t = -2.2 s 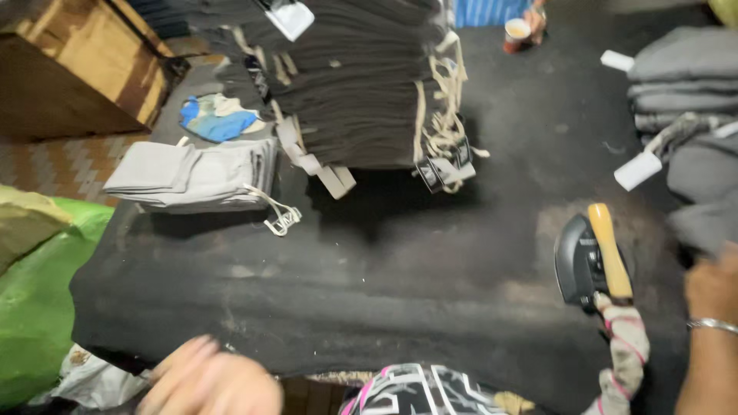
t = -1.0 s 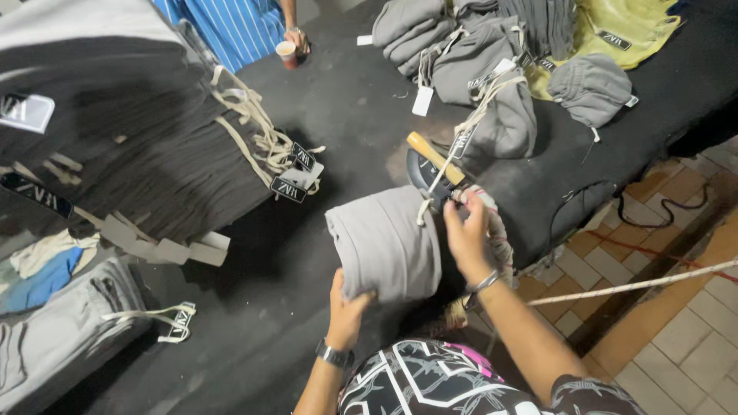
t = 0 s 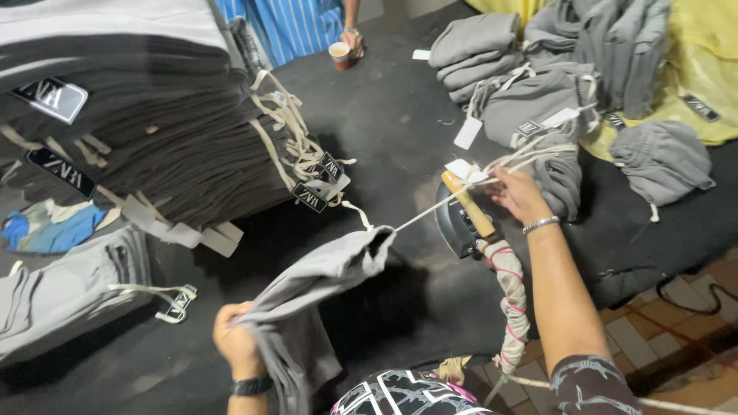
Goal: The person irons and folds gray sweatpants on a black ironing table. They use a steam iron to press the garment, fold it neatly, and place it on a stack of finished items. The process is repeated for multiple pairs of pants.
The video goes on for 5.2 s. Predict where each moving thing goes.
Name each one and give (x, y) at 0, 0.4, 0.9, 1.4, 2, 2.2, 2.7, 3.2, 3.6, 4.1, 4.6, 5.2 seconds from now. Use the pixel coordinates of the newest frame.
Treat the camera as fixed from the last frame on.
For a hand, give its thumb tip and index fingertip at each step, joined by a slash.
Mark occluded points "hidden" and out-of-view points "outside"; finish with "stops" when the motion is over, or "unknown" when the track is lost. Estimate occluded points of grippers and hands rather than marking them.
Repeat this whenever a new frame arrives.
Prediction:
gray sweatpants: (302, 294) (350, 285) (353, 281) (280, 310) (296, 355) (290, 349) (210, 320) (106, 346) (141, 265) (346, 260) (337, 264) (346, 257)
left hand: (248, 322)/(250, 313) (314, 328)/(323, 317) (309, 328)/(314, 321) (263, 350)/(266, 336) (229, 364)/(252, 354) (269, 322)/(253, 318) (142, 375)/(155, 341) (105, 376)/(146, 318) outside (198, 363)/(193, 365) (211, 329)/(201, 342) (207, 331)/(213, 337)
right hand: (502, 165)/(493, 172) (496, 175)/(488, 181) (541, 152)/(525, 156) (500, 187)/(494, 184) (438, 228)/(437, 214) (333, 373)/(321, 349) (319, 377)/(315, 337) (320, 389)/(316, 346) (444, 213)/(446, 205) (487, 241)/(483, 230) (414, 280)/(421, 277) (479, 228)/(496, 224)

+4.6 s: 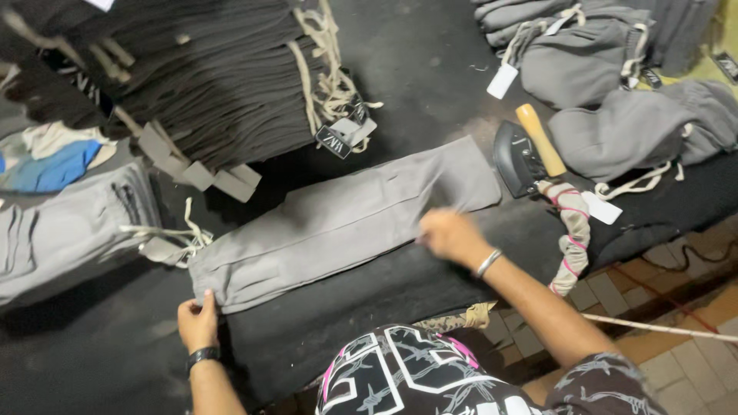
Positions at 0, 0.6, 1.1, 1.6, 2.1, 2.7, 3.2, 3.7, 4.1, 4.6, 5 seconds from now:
gray sweatpants: (346, 225) (348, 221) (340, 227) (348, 216) (306, 174) (334, 222) (347, 213) (331, 224) (330, 225) (327, 235) (323, 222)
steam iron with wooden handle: (526, 152) (526, 152) (526, 152) (526, 152) (526, 152) (526, 152) (510, 140) (442, 178) (405, 200) (362, 206) (349, 249)
left hand: (210, 289)/(200, 302) (207, 290)/(212, 296) (199, 298)/(205, 298) (149, 298)/(152, 300) (100, 273)/(99, 291) (209, 287)/(204, 294) (196, 290)/(194, 292) (199, 287)/(200, 287) (196, 294)/(194, 294) stops
right hand: (427, 241)/(434, 238) (486, 194)/(502, 190) (479, 192)/(502, 186) (515, 137)/(517, 139) (518, 114)/(513, 115) (459, 174)/(463, 158) (508, 144)/(533, 113) (467, 168)/(481, 153) (442, 185)/(441, 176) (394, 171)/(390, 165) (380, 220)/(373, 211)

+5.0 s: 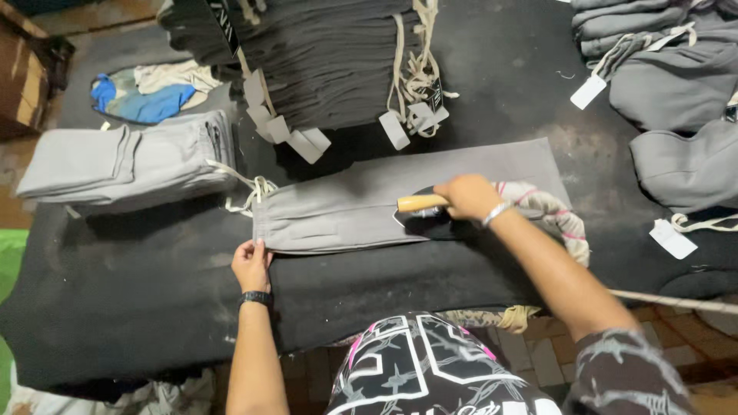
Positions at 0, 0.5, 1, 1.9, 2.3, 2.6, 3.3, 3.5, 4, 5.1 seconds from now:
gray sweatpants: (398, 194) (396, 225) (392, 222) (397, 209) (403, 226) (391, 201) (429, 189) (429, 189) (420, 186) (347, 214)
steam iron with wooden handle: (431, 216) (382, 190) (341, 193) (298, 253) (378, 186) (403, 240) (602, 161) (623, 154) stops
left hand: (259, 239)/(257, 240) (266, 245)/(263, 244) (272, 249)/(269, 246) (265, 243)/(266, 247) (260, 239)/(261, 244) (253, 238)/(255, 243) (388, 221)/(369, 200) (442, 215)/(424, 186) (489, 186)/(459, 162) (319, 242)/(308, 235)
right hand: (449, 207)/(444, 197) (410, 179)/(410, 173) (376, 186)/(371, 178) (326, 232)/(321, 227) (397, 178)/(395, 169) (421, 218)/(419, 216) (611, 157)/(630, 146) (553, 171)/(563, 158) (560, 166)/(535, 156) (385, 232)/(389, 202)

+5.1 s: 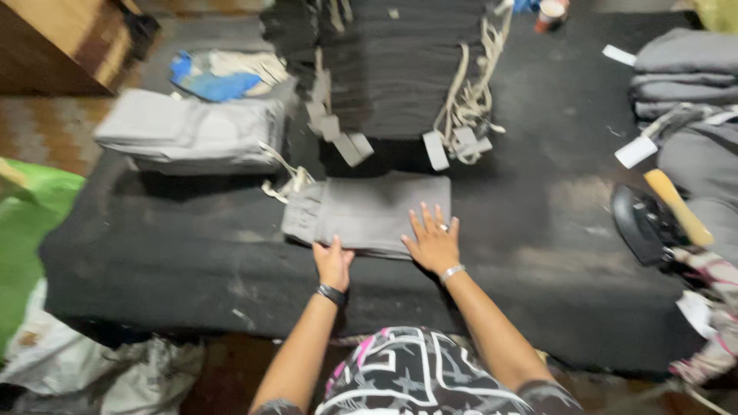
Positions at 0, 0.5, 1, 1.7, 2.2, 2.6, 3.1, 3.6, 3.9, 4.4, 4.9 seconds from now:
gray sweatpants: (371, 214) (357, 213) (357, 213) (357, 213) (357, 213) (357, 213) (357, 213) (370, 210) (375, 217) (414, 220) (428, 230)
steam iron with wooden handle: (655, 221) (655, 226) (547, 208) (360, 234) (426, 221) (471, 174) (561, 199) stops
left hand: (338, 236)/(329, 227) (377, 253)/(379, 254) (414, 262)/(410, 263) (276, 242)/(272, 242) (302, 248)/(296, 241) (325, 229)/(312, 207) (287, 226)/(275, 215) (392, 261)/(384, 224) (427, 225)/(432, 203) (304, 188)/(311, 182) (331, 227)/(327, 230)
right hand: (403, 240)/(412, 212) (661, 234)/(707, 238) (551, 213)/(570, 206) (365, 231)/(371, 218) (439, 219)/(436, 209) (478, 182)/(485, 170) (469, 196)/(482, 182) (433, 233)/(433, 236) (470, 220)/(457, 213) (519, 226)/(508, 224) (472, 245)/(485, 222)

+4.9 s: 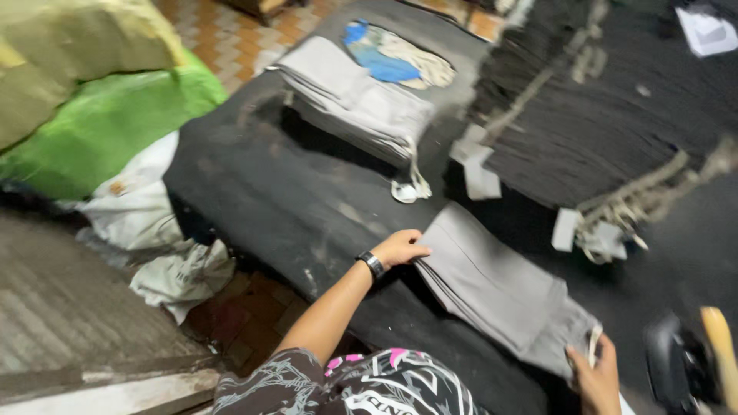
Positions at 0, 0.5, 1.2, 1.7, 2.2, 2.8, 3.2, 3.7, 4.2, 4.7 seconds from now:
gray sweatpants: (507, 294) (376, 78) stops
gray sweatpants: outside outside outside outside outside outside (522, 359) (547, 354) (515, 327) (550, 348)
left hand: (428, 247)/(421, 247) (297, 39)/(286, 23) (293, 225)/(277, 212) (499, 314)/(505, 302) (493, 292)/(501, 283) (494, 283)/(494, 274) (454, 282)/(468, 279) (446, 337)/(453, 324) (434, 257)/(441, 243) (423, 285)/(409, 269)
right hand: (561, 339)/(585, 323) (440, 157)/(444, 142) (462, 300)/(471, 297) (539, 361)/(547, 349) outside outside (586, 403)/(603, 400) (672, 414)/(690, 414) (585, 386)/(601, 375) outside

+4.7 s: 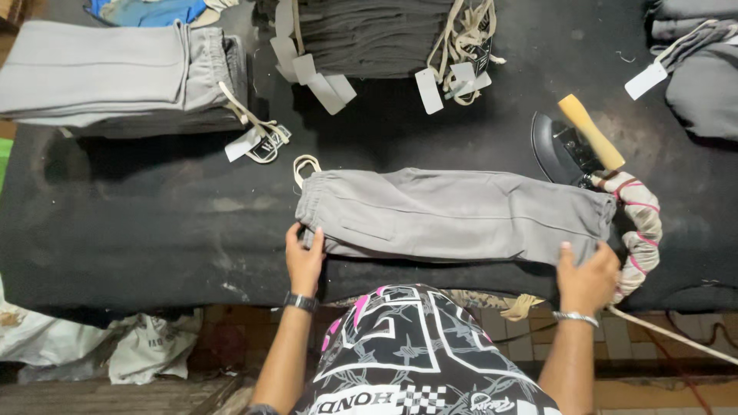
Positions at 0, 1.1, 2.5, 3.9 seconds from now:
gray sweatpants: (452, 217) (407, 199) (405, 164) (422, 160)
left hand: (321, 235)/(302, 228) (233, 213)/(236, 223) (259, 192)/(245, 188) (266, 185)/(254, 188)
right hand: (567, 253)/(598, 253) (546, 227)/(562, 231) (558, 152)/(575, 143) (558, 180)/(587, 184)

